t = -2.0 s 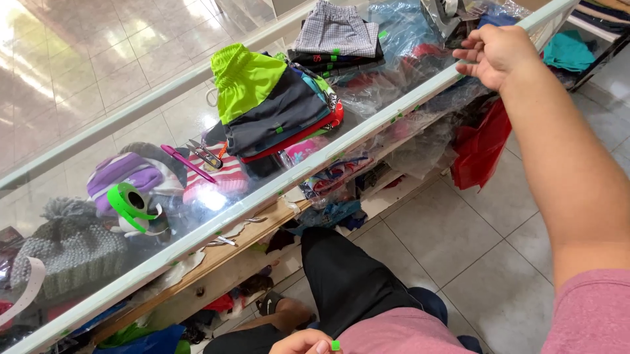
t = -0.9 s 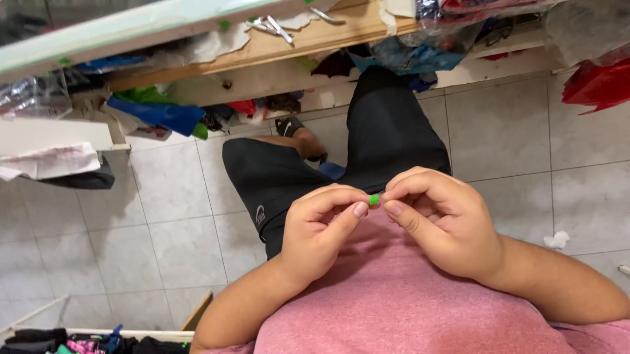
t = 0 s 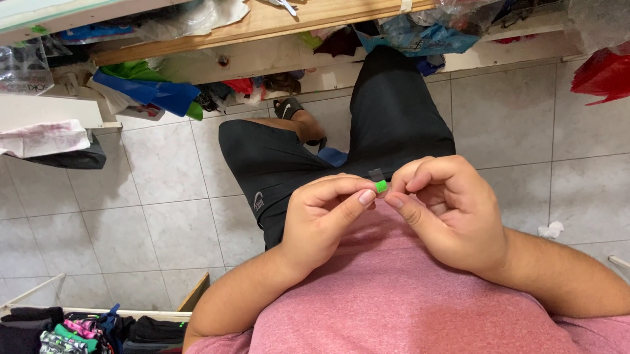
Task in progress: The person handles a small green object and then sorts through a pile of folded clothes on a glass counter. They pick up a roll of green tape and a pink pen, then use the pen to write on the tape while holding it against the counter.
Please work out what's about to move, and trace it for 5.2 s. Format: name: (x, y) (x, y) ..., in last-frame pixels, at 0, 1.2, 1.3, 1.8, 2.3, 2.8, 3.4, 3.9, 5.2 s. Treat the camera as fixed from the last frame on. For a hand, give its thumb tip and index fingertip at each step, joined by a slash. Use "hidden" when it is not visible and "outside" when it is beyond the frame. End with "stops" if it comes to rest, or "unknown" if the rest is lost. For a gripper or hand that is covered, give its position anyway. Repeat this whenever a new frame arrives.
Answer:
small green sticker: (381, 186) (382, 182) (381, 182) (383, 182) (382, 182) (382, 181) (384, 184) (384, 183) (487, 100)
left hand: (372, 195)/(379, 188) (375, 194)/(379, 185) (374, 193)/(379, 186) (375, 193)/(380, 185) (375, 193)/(380, 185) (375, 193)/(380, 185) (376, 195)/(381, 186) (374, 195)/(381, 185) (422, 126)/(425, 130)
right hand: (396, 201)/(416, 187) (396, 192)/(415, 180) (396, 192)/(416, 181) (395, 191)/(416, 181) (396, 192)/(414, 182) (394, 193)/(413, 182) (394, 194)/(415, 181) (386, 191)/(388, 175) (492, 101)/(491, 99)

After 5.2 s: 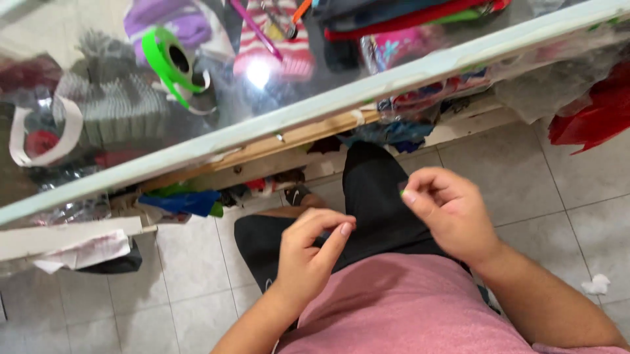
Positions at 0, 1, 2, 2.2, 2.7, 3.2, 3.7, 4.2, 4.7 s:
small green sticker: (405, 193) outside outside outside outside outside outside stops
neon green and gray folded shorts: (394, 10) outside outside outside outside outside outside outside outside
left hand: (348, 223)/(353, 224) outside outside outside outside outside outside outside outside
right hand: (408, 193)/(408, 191) outside outside outside outside outside outside stops

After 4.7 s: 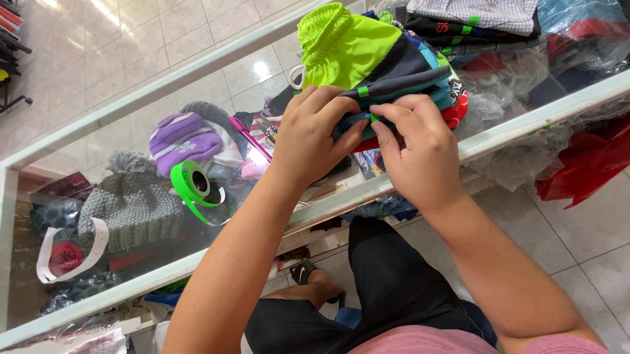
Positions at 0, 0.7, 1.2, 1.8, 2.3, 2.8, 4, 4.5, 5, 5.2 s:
small green sticker: (373, 118) (374, 117) (372, 117) hidden hidden hidden hidden (374, 104) hidden hidden
neon green and gray folded shorts: (364, 54) (366, 56) (365, 53) (363, 52) (361, 51) (360, 49) (361, 53) (358, 50) (353, 49) (353, 44)
left hand: (365, 120)/(356, 109) (362, 119)/(358, 111) (361, 116)/(357, 109) (361, 114)/(355, 109) (359, 113)/(353, 110) (359, 112)/(354, 111) (362, 120)/(357, 112) (354, 115)/(350, 91) (341, 103)/(338, 88) (326, 98)/(329, 84)
right hand: (376, 119)/(374, 107) (376, 118)/(376, 109) (375, 117)/(373, 109) (373, 113)/(372, 111) (374, 110)/(374, 108) (378, 108)/(376, 107) (377, 112)/(372, 111) (407, 111)/(420, 66) (413, 99)/(448, 64) (422, 91)/(465, 91)

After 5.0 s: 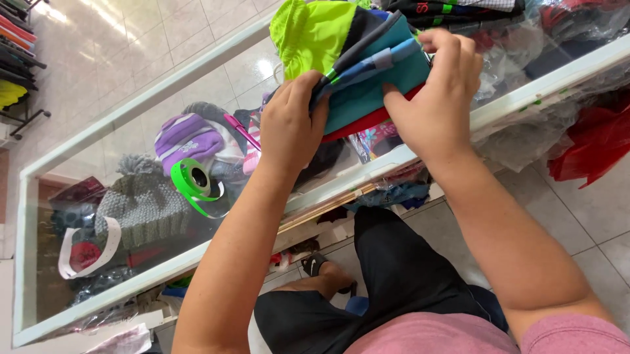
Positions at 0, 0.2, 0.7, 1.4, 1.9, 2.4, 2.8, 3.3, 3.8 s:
neon green and gray folded shorts: (333, 39) (330, 35) (320, 40) (360, 31) (365, 46) (341, 35) (189, 61) (112, 205) (108, 203)
stack of folded blue, turquoise and red shorts: (372, 93) (372, 93) (372, 93) (372, 93) (372, 93) (372, 93) (372, 93) (372, 93) (353, 85)
left hand: (323, 93)/(319, 79) (308, 90)/(308, 76) (291, 101)/(304, 88) (321, 107)/(349, 83) (338, 109)/(345, 87) (297, 95)/(288, 77) (101, 118)/(83, 122) (87, 265)/(84, 253) (70, 265)/(62, 246)
right hand: (394, 85)/(422, 47) (398, 76)/(437, 72) (325, 73)/(310, 76) (405, 23)/(387, 18) (413, 62)/(427, 24) (368, 45)/outside (220, 59)/(229, 40) (306, 129)/(289, 106) (371, 68)/(369, 63)

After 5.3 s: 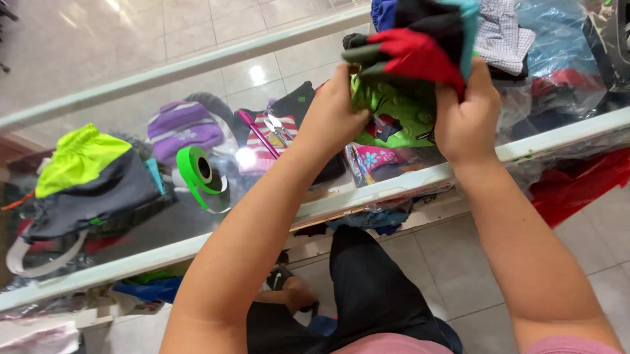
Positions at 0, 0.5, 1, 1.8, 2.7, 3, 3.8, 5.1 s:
stack of folded blue, turquoise and red shorts: (413, 64) (364, 86) (396, 72) (334, 112) (367, 106) (370, 110) (372, 107) (367, 100)
left hand: (361, 111)/(355, 76) (338, 82)/(343, 60) (363, 122)/(357, 87) (331, 78)/(311, 60) (329, 86)/(328, 46) (322, 90)/(343, 68) (322, 90)/(334, 79) (336, 85)/(321, 61)
right hand: (445, 82)/(444, 74) (370, 148)/(377, 98) (399, 102)/(398, 97) (363, 154)/(359, 147) (344, 70)/(349, 61) (352, 65)/(358, 59) (360, 53)/(353, 41) (367, 102)/(336, 33)

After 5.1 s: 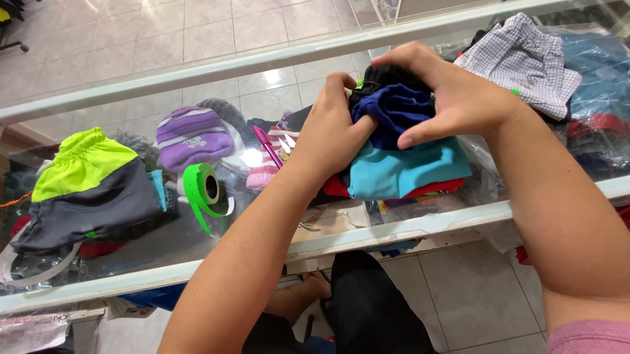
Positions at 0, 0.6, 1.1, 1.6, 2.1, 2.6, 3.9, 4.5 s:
stack of folded blue, turquoise and red shorts: (404, 141) (407, 136) (403, 133) (397, 133) (389, 122) (335, 129) stops
roll of green tape: (203, 187) (203, 187) (203, 187) (203, 187) (203, 187) (205, 185) (256, 152) (251, 154)
pink pen: (268, 147) (268, 147) (268, 147) (268, 147) (268, 147) (268, 147) (261, 125) (256, 126)
left hand: (368, 117)/(354, 88) (374, 105)/(356, 84) (380, 109)/(359, 86) (356, 88)/(350, 84) (172, 229)/(156, 215) (207, 213)/(196, 193) (242, 169)/(243, 153) (242, 177)/(250, 166)
right hand: (403, 142)/(376, 63) (399, 78)/(387, 58) (386, 91)/(389, 72) (374, 137)/(371, 118) (375, 126)/(363, 106) (311, 147)/(302, 131) (267, 146)/(276, 138) (262, 147)/(271, 144)

